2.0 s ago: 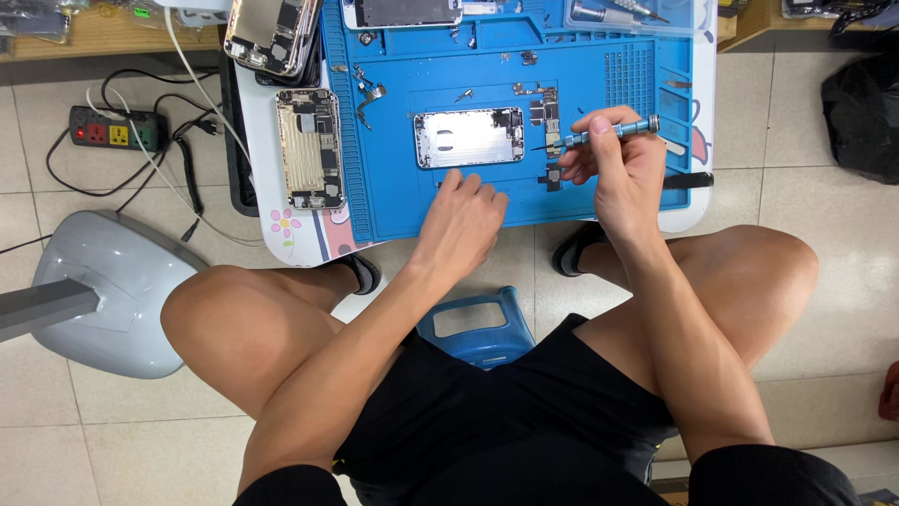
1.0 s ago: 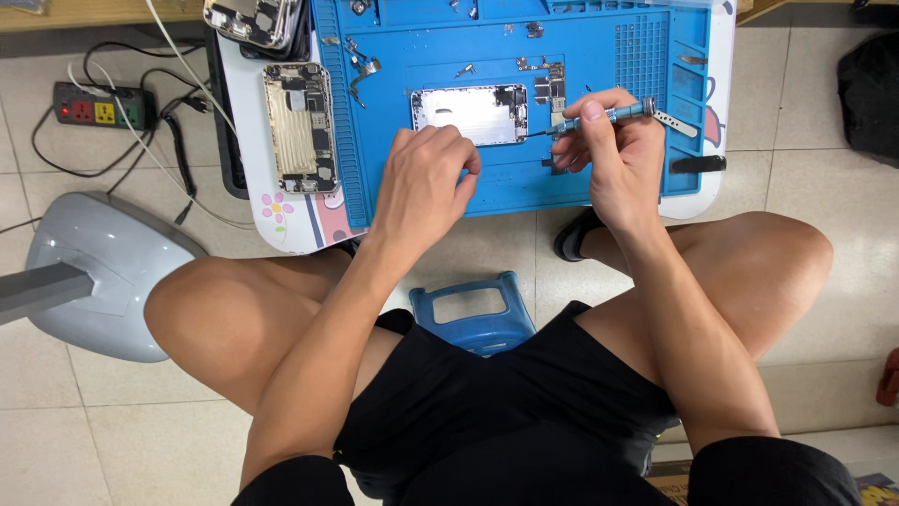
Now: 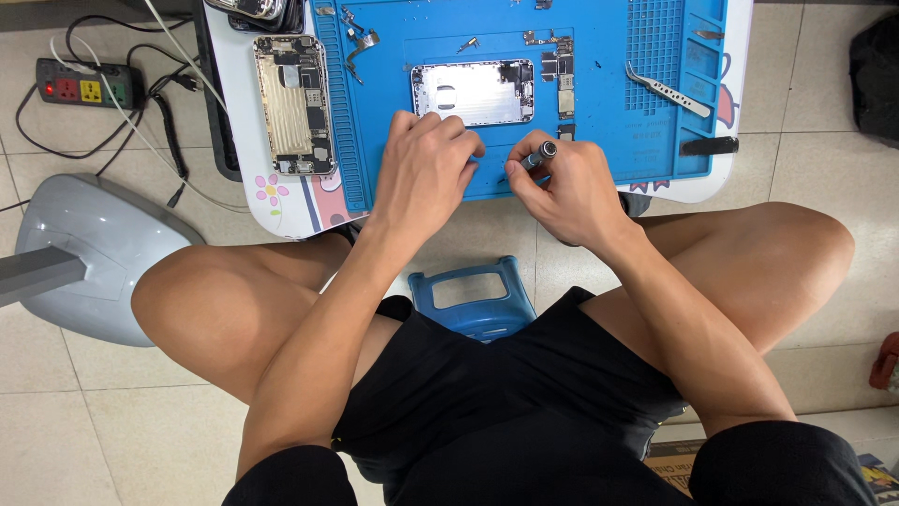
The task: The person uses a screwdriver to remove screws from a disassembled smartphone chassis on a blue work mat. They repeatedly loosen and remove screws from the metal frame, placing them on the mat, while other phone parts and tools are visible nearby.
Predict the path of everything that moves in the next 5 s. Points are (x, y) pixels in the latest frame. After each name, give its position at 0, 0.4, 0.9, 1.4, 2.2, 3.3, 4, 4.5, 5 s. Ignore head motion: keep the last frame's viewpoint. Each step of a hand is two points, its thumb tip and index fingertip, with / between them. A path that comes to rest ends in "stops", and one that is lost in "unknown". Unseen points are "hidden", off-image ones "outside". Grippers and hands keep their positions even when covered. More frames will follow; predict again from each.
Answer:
blue metal precision screwdriver: (531, 162) (564, 135) (601, 106) (618, 88) (619, 82) (622, 85) (600, 71) (573, 76) (570, 82)
left hand: (475, 160)/(475, 154) (492, 162)/(497, 158) (541, 142)/(544, 119) (549, 116)/(553, 100) (552, 111)/(555, 97) (544, 107)/(554, 96) (513, 128)/(522, 99) (512, 122)/(520, 98) (514, 119)/(523, 98)
right hand: (514, 162)/(515, 168) (539, 130)/(534, 143) (610, 87)/(586, 104) (624, 73)/(598, 90) (631, 61)/(605, 75) (628, 66)/(607, 78) (588, 55)/(580, 70) (556, 60)/(557, 76) (554, 67)/(554, 82)

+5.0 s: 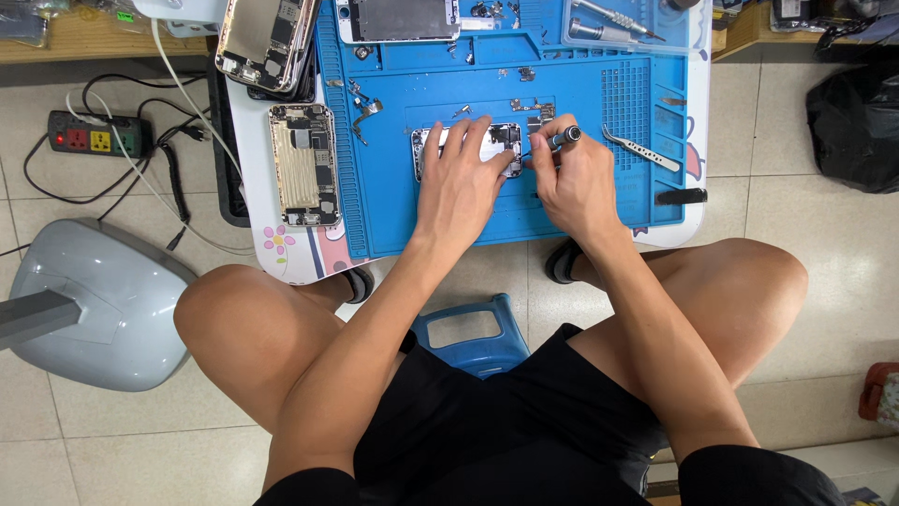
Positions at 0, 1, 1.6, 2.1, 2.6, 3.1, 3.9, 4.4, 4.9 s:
blue metal precision screwdriver: (552, 145) (541, 143) (533, 147) (530, 148) (536, 152) stops
right hand: (537, 133)/(538, 144) (523, 138)/(527, 135) (530, 132)/(557, 146) (530, 132)/(536, 136) (541, 147)/(540, 145) (533, 149)/(526, 131) (540, 155)/(543, 135) (539, 152)/(548, 143) (536, 149)/(549, 141)

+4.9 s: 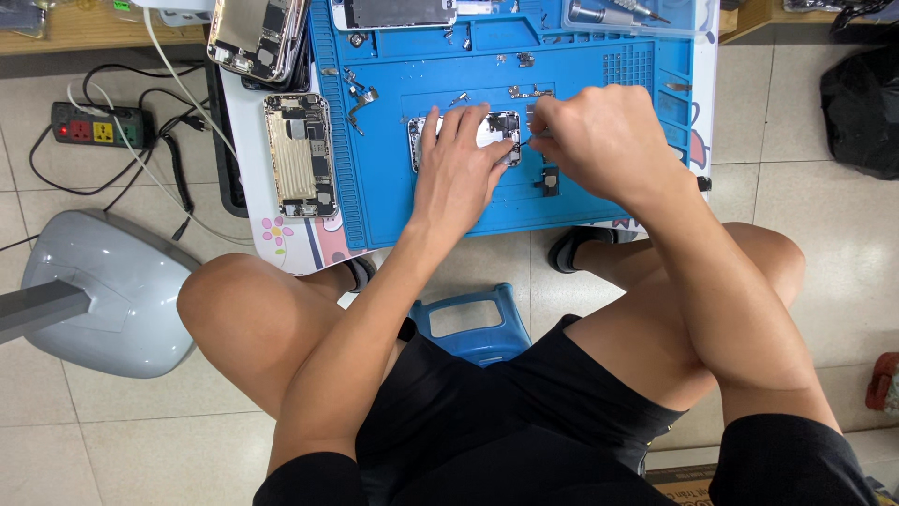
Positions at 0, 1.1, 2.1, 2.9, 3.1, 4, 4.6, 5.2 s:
blue metal precision screwdriver: (539, 139) (539, 141) (539, 136) (536, 136) (541, 139) (605, 164) (596, 151) (587, 139)
left hand: (503, 163)/(510, 146) (504, 162)/(511, 145) (500, 169)/(507, 147) (503, 166)/(507, 144) (502, 165)/(505, 128) (505, 169)/(503, 129) (504, 167)/(511, 118) (504, 168)/(512, 124)
right hand: (538, 138)/(551, 129) (532, 141)/(548, 134) (546, 140)/(542, 134) (532, 140)/(536, 126) (533, 135)/(542, 134) (581, 156)/(589, 159) (568, 142)/(578, 138) (564, 132)/(568, 128)

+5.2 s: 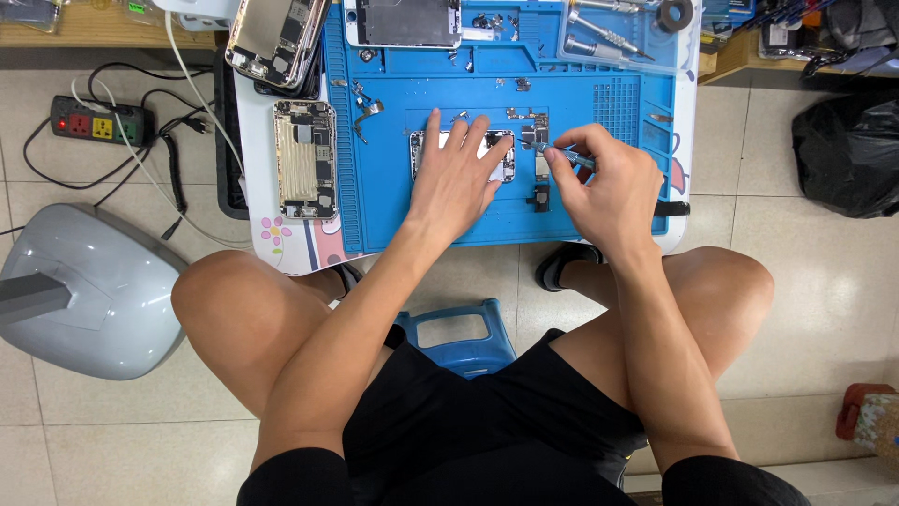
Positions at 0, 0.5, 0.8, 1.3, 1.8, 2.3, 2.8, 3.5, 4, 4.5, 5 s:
blue metal precision screwdriver: (576, 157) (583, 154) (579, 151) (573, 146) (577, 143) (597, 136) (707, 110) (733, 137) (651, 150) (630, 162) (624, 171)
left hand: (498, 182)/(507, 142) (499, 183)/(509, 141) (499, 184)/(501, 143) (501, 182)/(501, 141) (502, 186)/(509, 146) (501, 183)/(511, 140) (462, 171)/(468, 156) (438, 209)/(450, 205) (486, 229)/(485, 225) (480, 220)/(479, 227) (486, 224)/(485, 210)
right hand: (555, 150)/(559, 146) (560, 143)/(566, 141) (559, 143)/(566, 138) (554, 140)/(558, 136) (556, 135)/(560, 129) (578, 135)/(584, 122) (753, 90)/(701, 99) (715, 112)/(718, 125) (636, 132)/(623, 139) (607, 149)/(599, 156) (598, 155)/(595, 164)

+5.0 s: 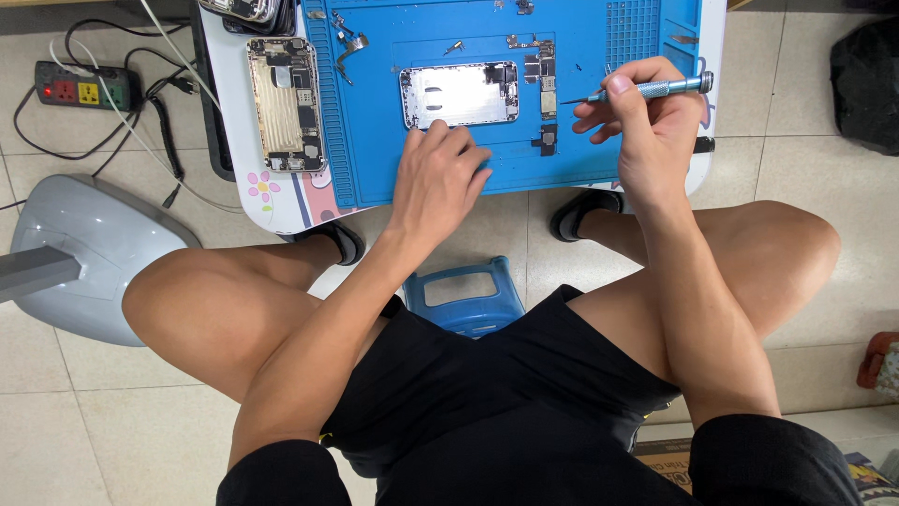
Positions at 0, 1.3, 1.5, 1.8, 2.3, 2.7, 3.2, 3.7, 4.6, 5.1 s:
blue metal precision screwdriver: (643, 91) (607, 105) (593, 119) (590, 126) (585, 125) (585, 121) (599, 111) (579, 59) (547, 68) (544, 69)
left hand: (488, 168)/(487, 152) (498, 133)/(503, 142) (480, 110)/(496, 115) (482, 100)/(509, 96) (488, 106)/(505, 105) (489, 104)/(508, 107) (497, 106)/(516, 97) (511, 142)/(508, 100) (519, 132)/(504, 91) (521, 134)/(503, 90)
right hand: (613, 74)/(609, 87) (578, 92)/(575, 83) (550, 115)/(552, 105) (532, 117)/(537, 108) (530, 113)/(533, 105) (528, 115)/(532, 104) (545, 101)/(544, 98) (559, 42)/(559, 60) (522, 61)/(530, 71) (518, 61)/(528, 72)

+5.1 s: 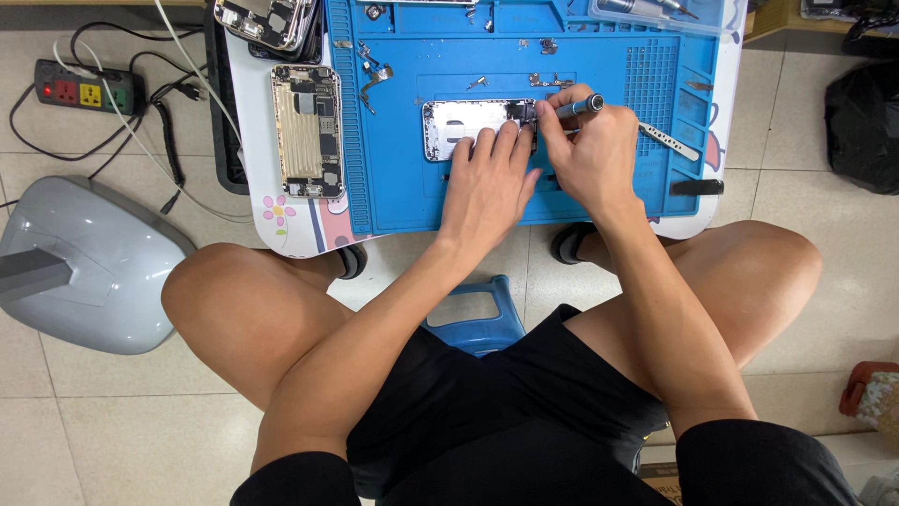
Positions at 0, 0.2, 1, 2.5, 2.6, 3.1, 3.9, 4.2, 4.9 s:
blue metal precision screwdriver: (566, 111) (565, 110) (562, 114) (555, 109) (553, 111) (571, 105) (613, 110) (614, 113) (620, 112)
left hand: (538, 171)/(524, 127) (538, 171)/(524, 127) (534, 171)/(519, 132) (533, 174)/(518, 131) (532, 174)/(518, 133) (535, 173)/(529, 132) (547, 133)/(543, 111) (545, 129)/(545, 114) (546, 131)/(552, 119)
right hand: (541, 102)/(549, 112) (539, 102)/(550, 112) (535, 107)/(545, 113) (529, 109)/(551, 96) (532, 106)/(547, 114) (561, 93)/(557, 107) (596, 96)/(580, 107) (597, 99)/(583, 110) (602, 99)/(588, 107)

